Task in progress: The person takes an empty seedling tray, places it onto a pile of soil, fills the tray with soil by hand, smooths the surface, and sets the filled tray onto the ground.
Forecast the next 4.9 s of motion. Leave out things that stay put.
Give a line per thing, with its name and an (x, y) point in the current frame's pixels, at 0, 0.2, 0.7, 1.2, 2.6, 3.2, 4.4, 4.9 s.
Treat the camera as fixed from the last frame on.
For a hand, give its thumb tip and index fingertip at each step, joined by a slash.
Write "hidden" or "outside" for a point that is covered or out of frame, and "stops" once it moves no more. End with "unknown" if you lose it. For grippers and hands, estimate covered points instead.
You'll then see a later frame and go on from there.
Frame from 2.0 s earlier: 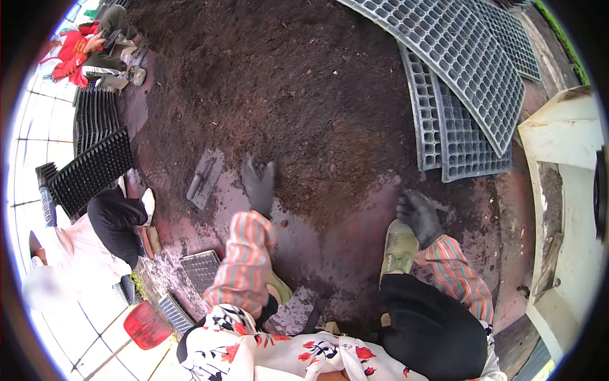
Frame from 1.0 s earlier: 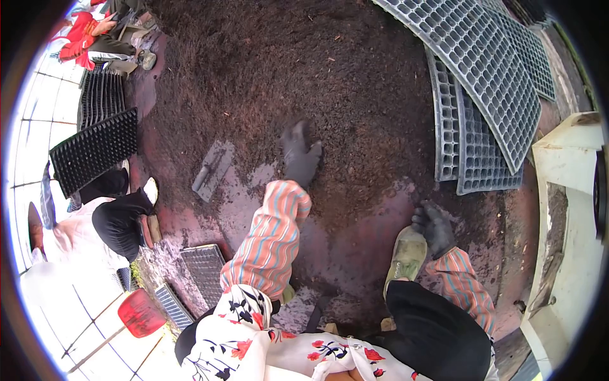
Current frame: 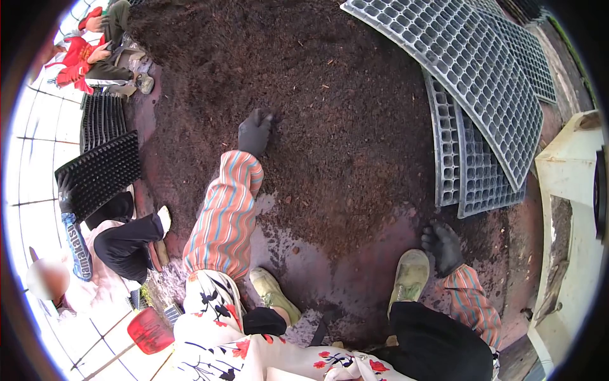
left hand: (271, 117)/(265, 111) (270, 125)/(263, 124) (308, 121)/(300, 107) (302, 157)/(297, 148) (327, 187)/(326, 177) (404, 240)/(416, 225) (335, 191)/(343, 173) (273, 187)/(269, 178)
right hand: (437, 225)/(434, 221) (438, 228)/(435, 224) (440, 234)/(436, 232) (437, 233)/(434, 232) (472, 244)/(477, 238) (436, 234)/(439, 221) (386, 230)/(381, 223) (358, 203)/(355, 188)

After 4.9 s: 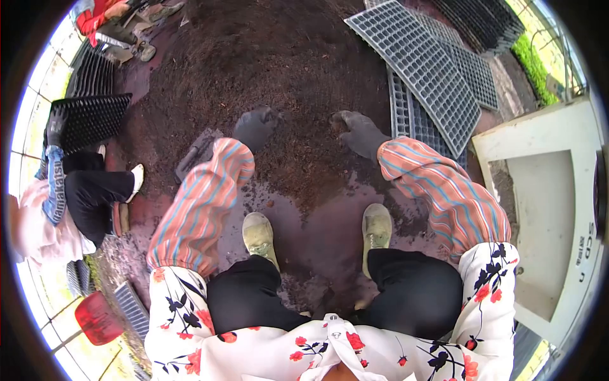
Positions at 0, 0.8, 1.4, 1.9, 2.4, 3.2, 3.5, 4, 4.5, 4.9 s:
left hand: (276, 123)/(272, 118) (287, 128)/(279, 119) (305, 148)/(313, 131) (283, 155)/(284, 148) (268, 156)/(260, 141) (261, 120)/(261, 122) (294, 151)/(295, 141) (296, 147)/(298, 135) (307, 151)/(309, 145) (336, 151)/(342, 143)
right hand: (341, 134)/(338, 126) (313, 125)/(313, 128) (316, 151)/(318, 137) (332, 170)/(335, 159) (319, 158)/(325, 155) (338, 120)/(336, 113) (330, 121)/(328, 113) (347, 162)/(348, 159) (352, 161)/(350, 160) (367, 167)/(365, 168)

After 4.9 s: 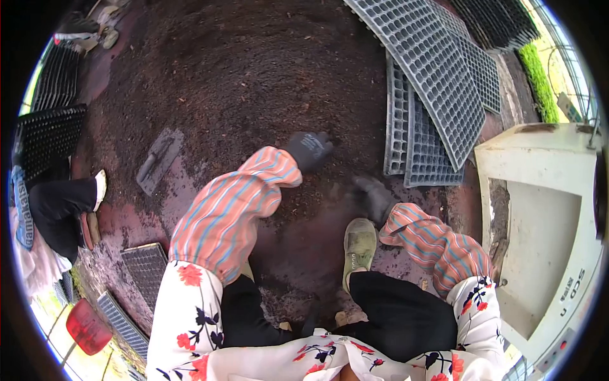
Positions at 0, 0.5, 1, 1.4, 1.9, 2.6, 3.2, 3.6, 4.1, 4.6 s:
gray seedling tray: (430, 65) (453, 73) (472, 83) (482, 75) (473, 76) (462, 70) (438, 68) stops
dark gray seedling tray: (430, 124) (449, 128) (466, 127) (475, 109) (473, 127) (468, 120) (449, 133) stops
gray seedling tray: (398, 112) (426, 115) (449, 118) (463, 104) (448, 111) (440, 106) (407, 109) stops
left hand: (318, 158)/(325, 148) (363, 167)/(368, 159) (323, 95)/(325, 89) (420, 143)/(426, 141) (303, 76)/(302, 50) (377, 105)/(383, 98) (285, 97)/(293, 81) (312, 70)/(312, 58) (332, 94)/(334, 84) (315, 90)/(320, 77)
right hand: (354, 179)/(351, 179) (435, 170)/(426, 163) (467, 167)/(456, 156) (483, 171)/(471, 157) (463, 175)/(458, 166) (461, 173)/(448, 168) (421, 174)/(410, 168) (414, 176)/(404, 171) (416, 179)/(406, 176) (429, 188)/(414, 191)

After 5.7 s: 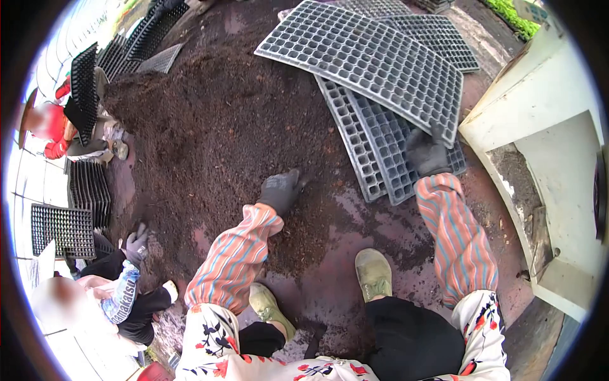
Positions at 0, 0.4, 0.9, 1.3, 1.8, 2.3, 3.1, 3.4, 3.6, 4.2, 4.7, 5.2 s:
gray seedling tray: (371, 63) (365, 48) (302, 47) (291, 222) (283, 289) (274, 262) (281, 256) (288, 248) (289, 249) (288, 251) (301, 246) (296, 247)
left hand: (303, 182)/(296, 176) (241, 179)/(239, 176) (210, 212)/(203, 193) (187, 269)/(207, 257) (220, 304)/(226, 299) (214, 266)/(219, 263) (206, 184)/(196, 175) (226, 156)/(230, 159) (238, 187)/(247, 179) (312, 264)/(315, 238) (259, 149)/(256, 144) (305, 214)/(300, 191)
right hand: (435, 123)/(425, 119) (418, 106)/(412, 102) (443, 129)/(430, 123) (414, 207)/(398, 191) (367, 285)/(359, 288) (352, 256)/(340, 251) (355, 270)/(340, 279) (344, 272)/(335, 276) (344, 271)/(336, 276) (344, 269)/(334, 268) stops

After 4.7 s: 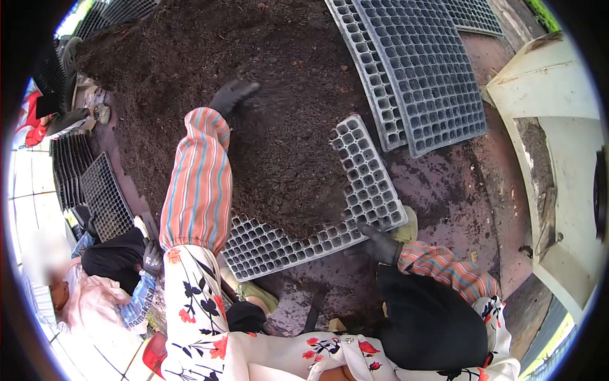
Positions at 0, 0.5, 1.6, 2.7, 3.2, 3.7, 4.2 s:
gray seedling tray: (309, 200) (303, 200) (301, 205) (307, 201) (296, 206) (298, 202) (303, 204)
left hand: (258, 88)/(254, 84) (316, 162)/(309, 135) (298, 217)/(288, 192) (280, 57)/(258, 49) (321, 140)/(316, 114) (323, 226)/(317, 200) (277, 178)/(272, 148)

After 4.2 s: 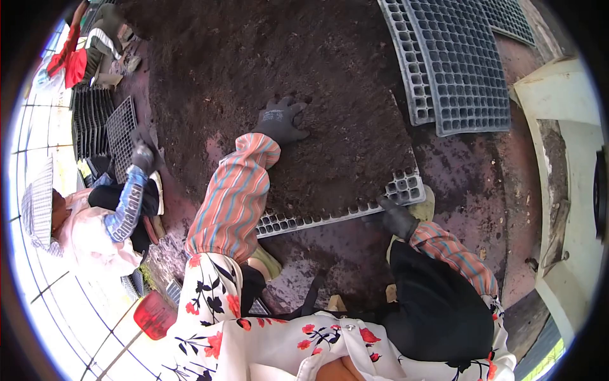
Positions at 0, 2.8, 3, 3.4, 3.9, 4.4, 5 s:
gray seedling tray: (325, 167) (317, 183) (318, 175) (332, 175) (333, 174) (336, 172) (329, 168)
left hand: (304, 136)/(304, 107) (304, 209)/(312, 206) (334, 208)/(331, 183) (382, 201)/(374, 159) (398, 168)/(407, 144) (403, 142)/(397, 112) (382, 125)/(372, 99)
right hand: (379, 199)/(369, 200) (386, 193)/(376, 193) (388, 196)/(383, 195) (373, 216)/(366, 207) stops

